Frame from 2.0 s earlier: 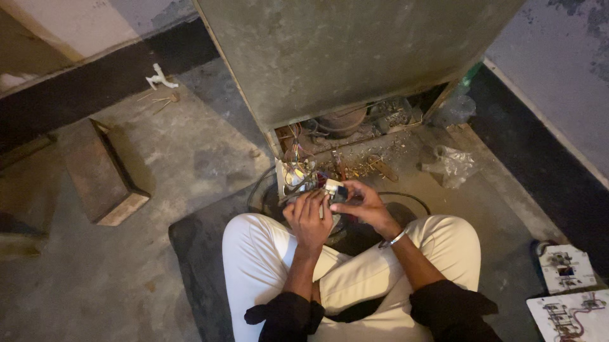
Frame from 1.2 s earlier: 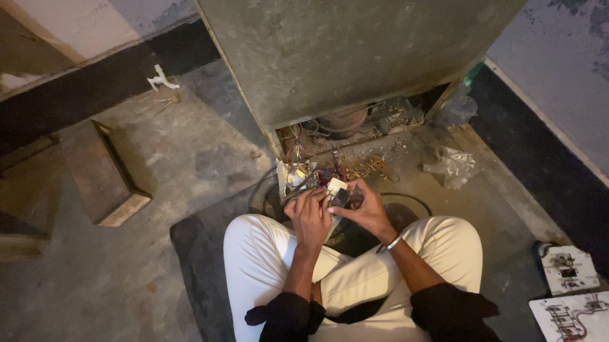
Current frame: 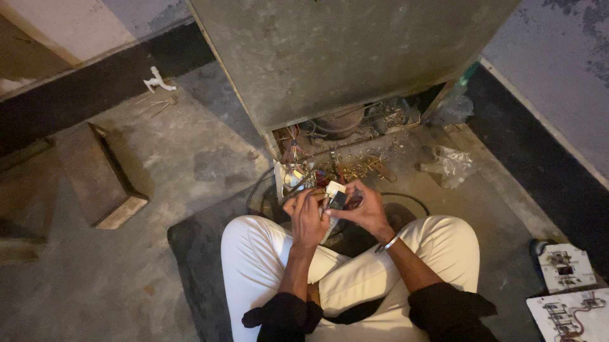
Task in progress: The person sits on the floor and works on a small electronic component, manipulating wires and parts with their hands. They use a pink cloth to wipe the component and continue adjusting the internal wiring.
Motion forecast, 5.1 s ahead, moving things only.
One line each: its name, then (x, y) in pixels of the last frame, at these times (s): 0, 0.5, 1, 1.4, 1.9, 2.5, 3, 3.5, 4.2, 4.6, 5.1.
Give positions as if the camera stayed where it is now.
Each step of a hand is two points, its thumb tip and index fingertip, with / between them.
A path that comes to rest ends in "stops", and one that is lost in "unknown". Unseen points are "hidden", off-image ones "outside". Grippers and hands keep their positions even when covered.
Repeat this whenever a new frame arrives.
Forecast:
pink cloth: hidden hidden hidden (295, 207) hidden hidden hidden hidden (316, 206) stops
left hand: (327, 205)/(320, 197) (325, 198)/(323, 192) (324, 200)/(320, 196) (325, 201)/(323, 201) (324, 204)/(322, 201) (325, 201)/(324, 197) (328, 197)/(324, 189) (333, 200)/(329, 188) (329, 199)/(324, 189) stops
right hand: (330, 212)/(344, 194) (331, 212)/(341, 189) (330, 215)/(338, 185) (331, 214)/(341, 186) (329, 210)/(344, 187) (328, 208)/(339, 188) (345, 186)/(335, 197) (347, 184)/(337, 204) (338, 199)/(339, 184) (339, 207)/(341, 181) (336, 211)/(340, 187)

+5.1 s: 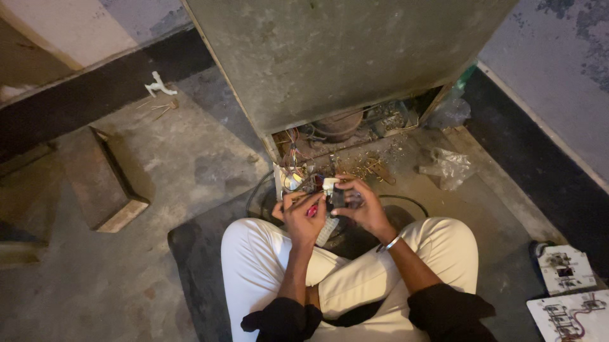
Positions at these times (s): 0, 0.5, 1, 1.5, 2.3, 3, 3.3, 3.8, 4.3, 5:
left hand: (325, 199)/(322, 195) (324, 199)/(321, 194) (328, 201)/(320, 196) (324, 203)/(318, 199) (326, 201)/(319, 195) (324, 203)/(316, 197) (323, 199)/(318, 195) (329, 195)/(315, 184) (329, 202)/(314, 183) (331, 202)/(319, 184)
right hand: (335, 213)/(339, 189) (336, 211)/(335, 193) (339, 211)/(334, 201) (338, 211)/(335, 201) (338, 210)/(336, 196) (338, 211)/(333, 200) (334, 217)/(334, 192) (339, 208)/(354, 180) (334, 217)/(339, 184) (340, 201)/(337, 187)

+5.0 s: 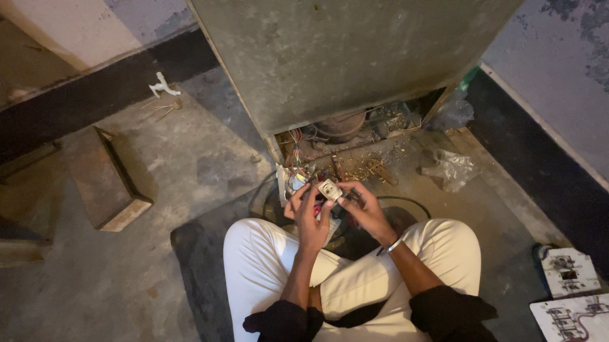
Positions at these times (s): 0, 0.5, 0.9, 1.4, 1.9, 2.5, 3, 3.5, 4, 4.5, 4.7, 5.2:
pink cloth: (317, 210) (319, 207) (319, 207) (319, 206) (317, 210) (318, 210) (316, 212) (315, 210) (292, 211) stops

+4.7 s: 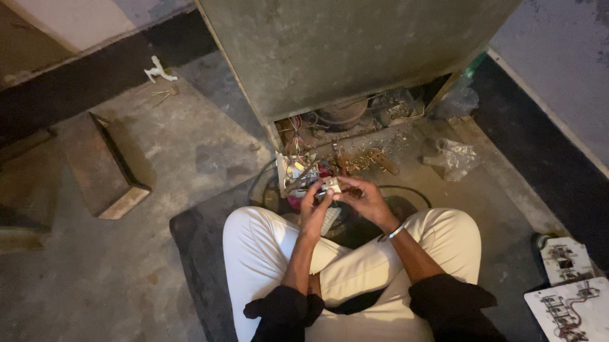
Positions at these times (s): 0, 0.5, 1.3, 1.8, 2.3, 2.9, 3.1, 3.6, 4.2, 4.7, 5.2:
white and black compressor relay: (330, 186) (328, 187) (333, 188) (335, 187) (332, 193) (329, 201) (329, 201) (329, 191) (331, 184) (335, 185) (331, 188)
left hand: (330, 191)/(325, 181) (331, 192)/(326, 182) (319, 186)/(320, 180) (325, 189)/(325, 186) (322, 189)/(322, 188) (316, 187)/(319, 189) (316, 188)/(316, 189) (316, 187)/(313, 181) (323, 191)/(320, 181) (321, 194)/(321, 183) (320, 196)/(323, 194)
right hand: (338, 198)/(336, 178) (333, 196)/(334, 180) (340, 190)/(334, 179) (344, 182)/(334, 180) (338, 190)/(327, 185) (332, 195)/(322, 191) (336, 190)/(323, 191) (336, 199)/(330, 184) (333, 203)/(334, 177) (331, 205)/(338, 170) (328, 208)/(334, 174)

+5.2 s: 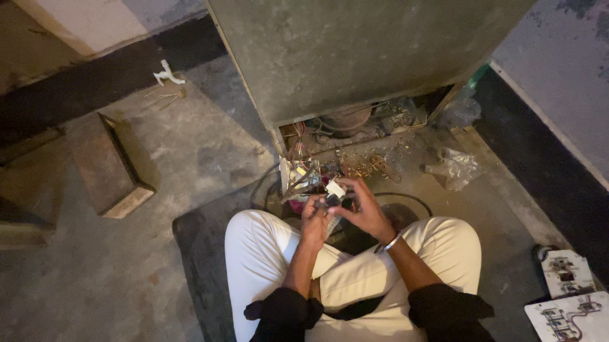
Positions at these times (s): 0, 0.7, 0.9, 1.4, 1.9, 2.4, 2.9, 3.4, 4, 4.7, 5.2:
white and black compressor relay: (334, 193) (349, 202) (349, 201) (353, 199) (344, 194) (354, 178) (351, 184) (360, 178) (345, 188) (340, 187) (339, 191)
dark plastic relay cover: hidden hidden hidden hidden hidden (341, 198) (338, 201) (341, 194) (324, 198) stops
left hand: (322, 200)/(325, 198) (328, 201)/(325, 196) (332, 201)/(331, 198) (346, 215)/(343, 206) (318, 200)/(315, 191) (341, 215)/(332, 193) (347, 215)/(339, 206) (353, 211)/(327, 189) (346, 207)/(312, 189) (348, 212)/(314, 181) (347, 213)/(328, 188)
right hand: (331, 212)/(337, 179) (352, 216)/(350, 194) (347, 208)/(351, 188) (349, 202)/(347, 194) (342, 203)/(339, 190) (352, 188)/(353, 174) (349, 193)/(350, 185) (354, 187)/(359, 169) (344, 200)/(344, 177) (345, 200)/(345, 178) (342, 203)/(340, 181)

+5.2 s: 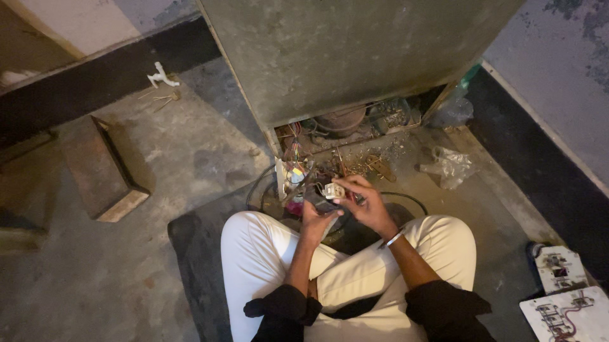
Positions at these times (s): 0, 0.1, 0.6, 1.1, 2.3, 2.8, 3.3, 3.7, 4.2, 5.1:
dark plastic relay cover: (319, 198) (319, 198) (318, 197) (321, 198) (321, 197) (322, 197) (320, 194) (317, 194) (319, 198) (331, 186)
left hand: (342, 213)/(324, 188) (342, 214)/(325, 189) (341, 211)/(311, 185) (344, 209)/(302, 193) (344, 212)/(312, 180) (339, 214)/(316, 179) (335, 211)/(314, 176) (330, 207)/(310, 178) (300, 196)/(305, 176) (341, 204)/(315, 177)
right hand: (337, 203)/(335, 181) (337, 202)/(335, 180) (340, 193)/(343, 174) (338, 193)/(341, 173) (345, 197)/(336, 181) (345, 199)/(339, 183) (344, 202)/(336, 183) (338, 202)/(346, 174) (336, 207)/(335, 183) (349, 188)/(345, 174)

